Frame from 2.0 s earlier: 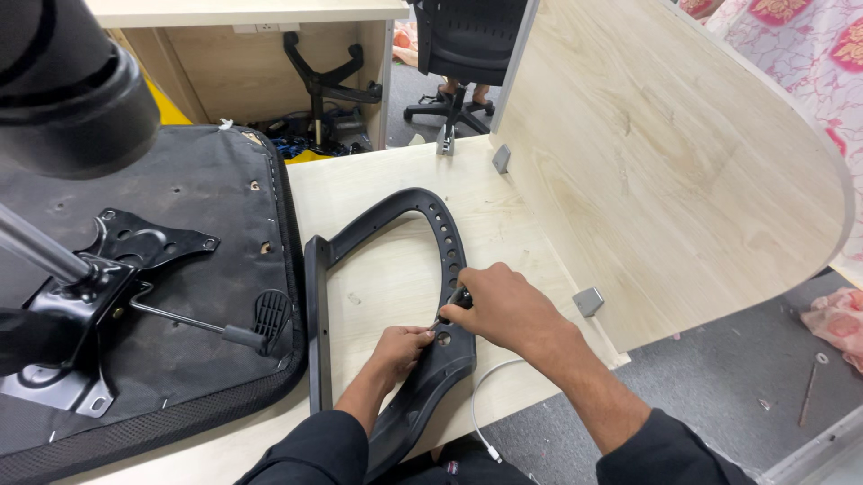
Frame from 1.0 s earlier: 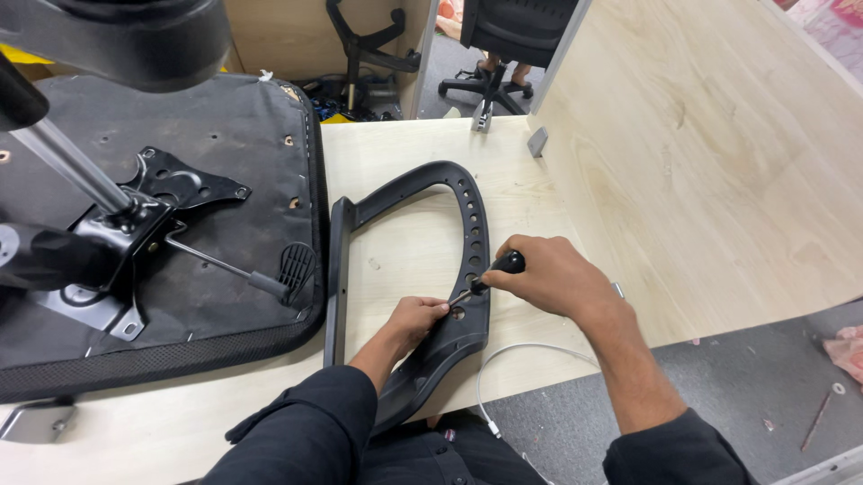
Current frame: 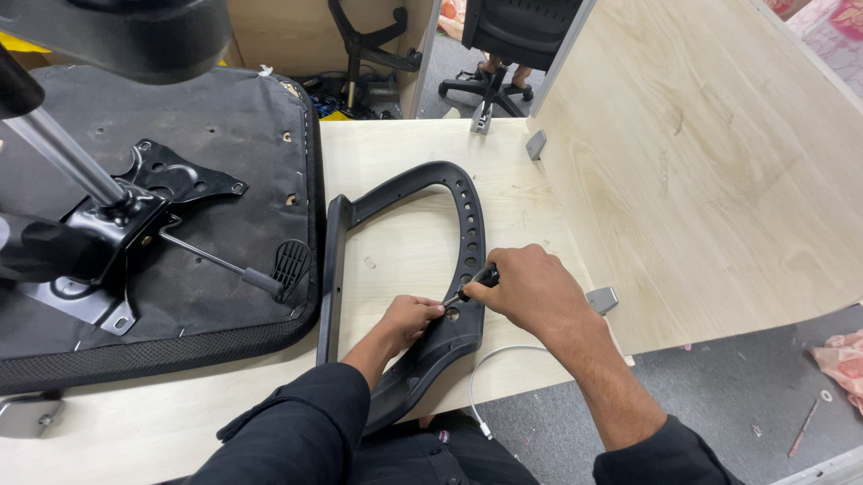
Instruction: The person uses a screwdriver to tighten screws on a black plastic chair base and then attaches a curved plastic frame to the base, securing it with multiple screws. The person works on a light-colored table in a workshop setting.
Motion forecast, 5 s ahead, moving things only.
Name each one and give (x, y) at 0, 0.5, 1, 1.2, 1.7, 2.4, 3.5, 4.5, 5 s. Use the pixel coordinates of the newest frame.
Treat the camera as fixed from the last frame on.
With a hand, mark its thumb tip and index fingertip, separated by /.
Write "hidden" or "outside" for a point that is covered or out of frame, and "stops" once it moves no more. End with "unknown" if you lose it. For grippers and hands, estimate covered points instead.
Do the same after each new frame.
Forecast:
right hand: (471, 293)/(496, 288) (467, 298)/(499, 304) (482, 312)/(483, 285) (471, 293)/(502, 283) (478, 303)/(494, 288) (466, 293)/(488, 289) (474, 293)/(490, 282) (473, 279)/(507, 284) (471, 301)/(475, 275)

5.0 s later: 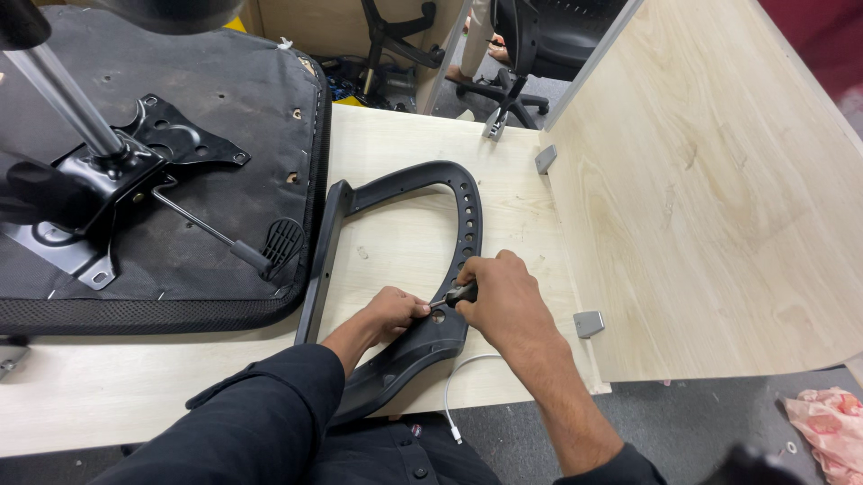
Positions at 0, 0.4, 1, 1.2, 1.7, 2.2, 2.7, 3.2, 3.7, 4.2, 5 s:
black-handled screwdriver: (457, 295) (453, 302) (471, 302) (455, 303) (460, 297) (466, 297) (478, 296) (476, 291) (470, 290) stops
right hand: (460, 305)/(468, 279) (454, 290)/(486, 297) (463, 302)/(501, 293) (461, 296)/(487, 289) (453, 311)/(475, 279) (469, 298)/(495, 297) (484, 285)/(505, 294) (482, 272)/(501, 290) (475, 274)/(497, 285) (467, 276)/(490, 287) (466, 285)/(487, 290)

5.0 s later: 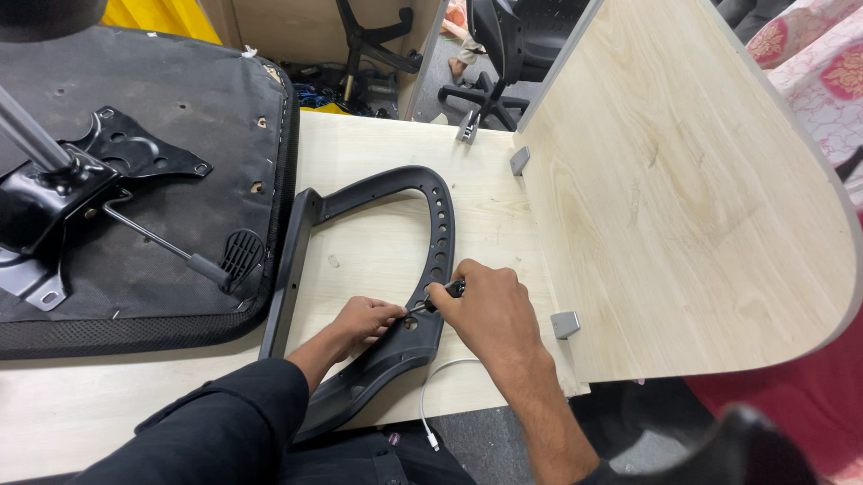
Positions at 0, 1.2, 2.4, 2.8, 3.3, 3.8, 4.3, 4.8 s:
black-handled screwdriver: (433, 300) (435, 288) (437, 295) (432, 295) (431, 288) (442, 283) stops
right hand: (434, 293)/(456, 296) (431, 293)/(444, 291) (439, 294)/(454, 293) (431, 288)/(448, 282) (437, 270)/(450, 284) (450, 272)/(465, 274) (454, 273)/(470, 277) (446, 277)/(467, 283)

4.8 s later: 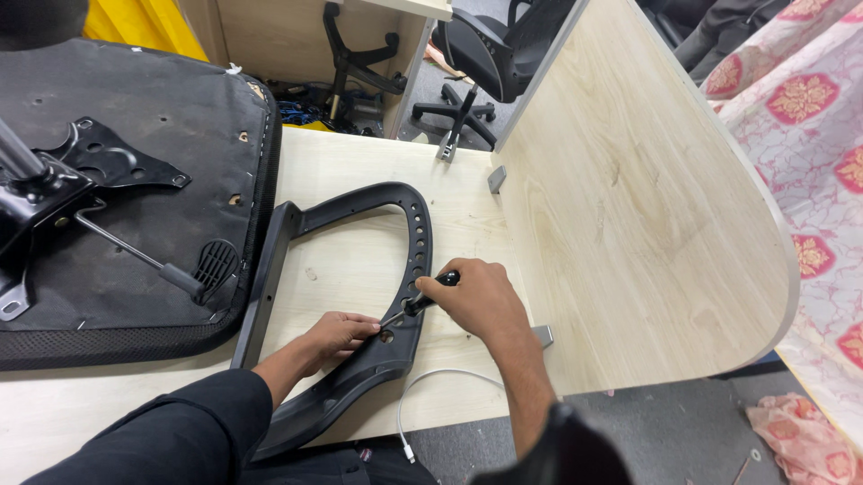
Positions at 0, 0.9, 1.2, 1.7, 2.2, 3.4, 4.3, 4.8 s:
black-handled screwdriver: (417, 303) (401, 304) (395, 302) (390, 308) (401, 305) (399, 310) (401, 309) (401, 302)
right hand: (421, 291)/(442, 297) (390, 287)/(421, 296) (385, 291)/(417, 308) (390, 311)/(395, 294) (402, 309)/(413, 292) (396, 295)/(424, 291) (407, 296)/(425, 289) (395, 318)/(417, 290)

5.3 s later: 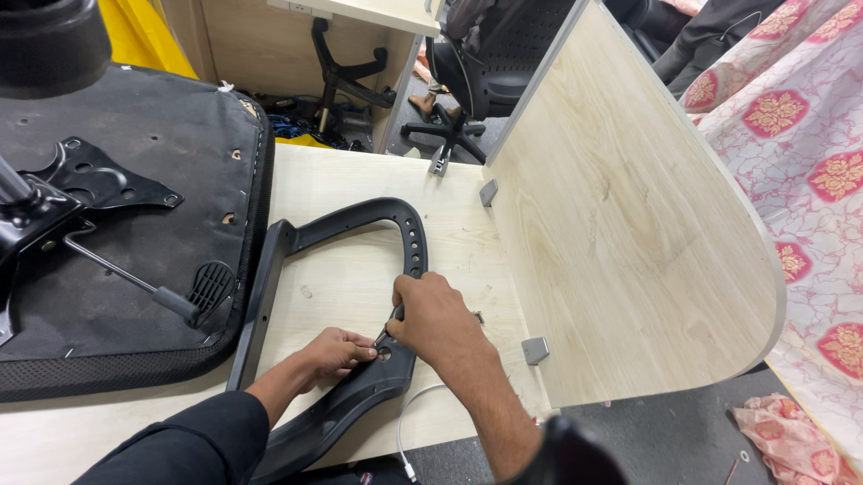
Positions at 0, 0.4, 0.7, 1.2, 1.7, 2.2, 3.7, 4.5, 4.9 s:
right hand: (395, 327)/(404, 310) (387, 320)/(417, 319) (399, 318)/(408, 309) (397, 315)/(422, 307) (395, 324)/(394, 305) (395, 317)/(414, 311) (399, 308)/(426, 304) (392, 317)/(411, 305) (395, 329)/(389, 310)

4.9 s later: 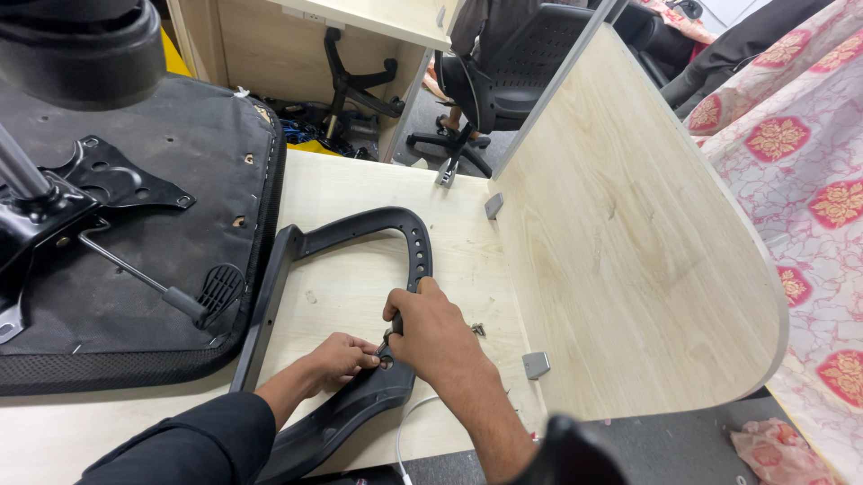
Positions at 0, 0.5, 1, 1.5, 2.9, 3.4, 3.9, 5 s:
black-handled screwdriver: (396, 327) (393, 334) (400, 329) (403, 334) (424, 320) (433, 317) (413, 312) (465, 326)
left hand: (376, 362)/(385, 359) (375, 361)/(384, 359) (376, 362)/(383, 358) (376, 362)/(384, 357) (380, 360)/(379, 351) (381, 353)/(371, 354) (378, 354)/(360, 351) (419, 333)/(413, 343)
right hand: (401, 338)/(395, 319) (394, 324)/(423, 320) (409, 338)/(406, 317) (407, 344)/(413, 324) (437, 319)/(441, 306) (450, 309)/(456, 320) (410, 336)/(409, 352) (429, 341)/(443, 344)

